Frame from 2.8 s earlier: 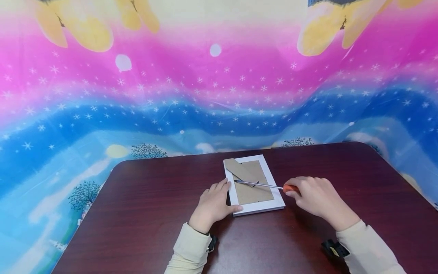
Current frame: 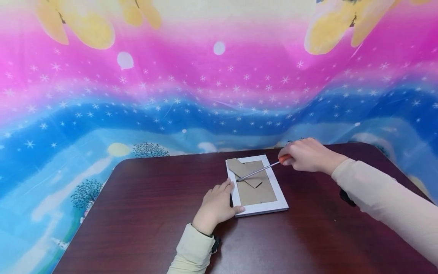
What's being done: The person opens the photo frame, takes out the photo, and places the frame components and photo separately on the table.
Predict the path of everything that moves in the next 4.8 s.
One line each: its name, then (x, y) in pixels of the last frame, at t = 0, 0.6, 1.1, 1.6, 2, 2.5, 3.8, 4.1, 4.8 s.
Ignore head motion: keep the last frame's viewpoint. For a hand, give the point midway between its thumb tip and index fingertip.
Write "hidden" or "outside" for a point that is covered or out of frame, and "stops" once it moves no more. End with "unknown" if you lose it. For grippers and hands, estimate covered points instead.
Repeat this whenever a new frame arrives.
white photo frame with cardboard back: (255, 183) (255, 184) (255, 184) (255, 184) (255, 183) (255, 185) (254, 193) (255, 186) (255, 183)
orange-handled screwdriver: (276, 163) (265, 161) (246, 165) (254, 160) (266, 159) (257, 160) (242, 150) (250, 164) (278, 175)
right hand: (287, 162) (281, 157) (259, 158) (267, 154) (276, 155) (273, 156) (240, 169) (259, 166) (288, 175)

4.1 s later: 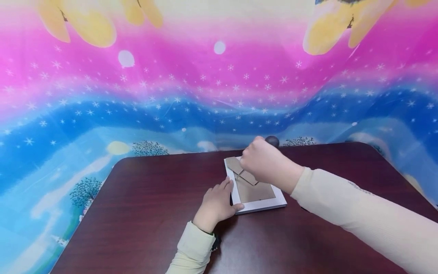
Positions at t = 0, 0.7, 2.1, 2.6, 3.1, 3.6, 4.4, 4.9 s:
orange-handled screwdriver: (250, 162) (277, 173) (298, 171) stops
right hand: (259, 164) (287, 173) (308, 171) stops

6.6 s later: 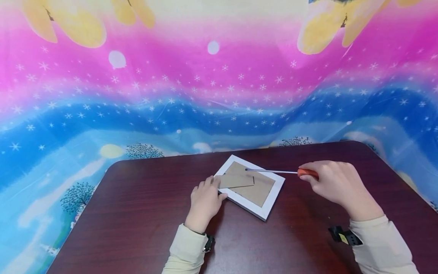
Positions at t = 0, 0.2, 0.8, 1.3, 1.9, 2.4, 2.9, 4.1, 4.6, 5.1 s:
white photo frame with cardboard back: (248, 185) (247, 186) (244, 182) (246, 181) (252, 178) stops
orange-handled screwdriver: (294, 172) (294, 172) (294, 172) (293, 172) (293, 173) (292, 174) (287, 176) (275, 180) (274, 178) (273, 169)
left hand: (226, 187) (225, 190) (225, 191) (228, 196) (234, 199) (235, 195) stops
right hand: (304, 173) (303, 173) (303, 173) (303, 173) (303, 173) (302, 175) (296, 177) (286, 180) (284, 180) (281, 167)

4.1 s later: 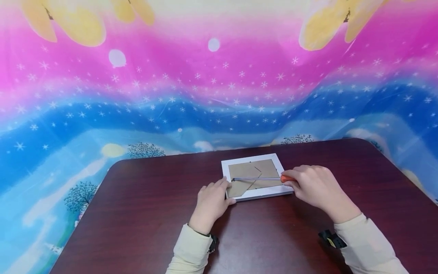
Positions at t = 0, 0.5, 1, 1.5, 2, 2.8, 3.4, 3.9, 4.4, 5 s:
orange-handled screwdriver: (277, 179) (275, 177) (275, 167) (272, 163) (264, 161) (271, 162) (271, 162) (266, 160) (250, 163) (241, 164)
right hand: (288, 179) (286, 178) (283, 165) (283, 163) (277, 159) (284, 161) (285, 162) (281, 159) (268, 160) (254, 162)

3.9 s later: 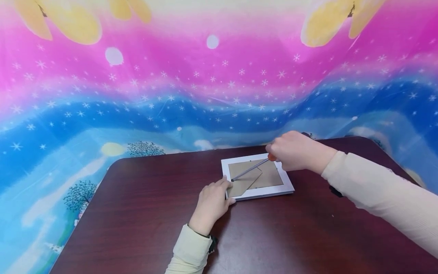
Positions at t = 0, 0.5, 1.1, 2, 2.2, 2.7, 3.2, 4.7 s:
orange-handled screwdriver: (266, 160) (249, 163) (241, 164) (265, 162) (267, 163) (251, 161) (241, 164) (254, 160)
right hand: (281, 159) (268, 160) (254, 162) (282, 162) (283, 162) (268, 157) (251, 159) (269, 161)

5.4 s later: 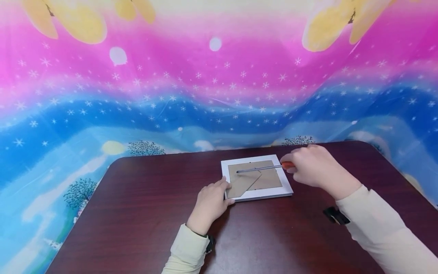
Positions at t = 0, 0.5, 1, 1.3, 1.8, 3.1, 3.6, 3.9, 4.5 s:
orange-handled screwdriver: (279, 167) (290, 167) (303, 164) (310, 163) (319, 162) (326, 171) (326, 171) (326, 171) (319, 167)
right hand: (292, 169) (298, 168) (313, 166) (322, 166) (332, 166) (336, 177) (336, 179) (334, 177) (320, 168)

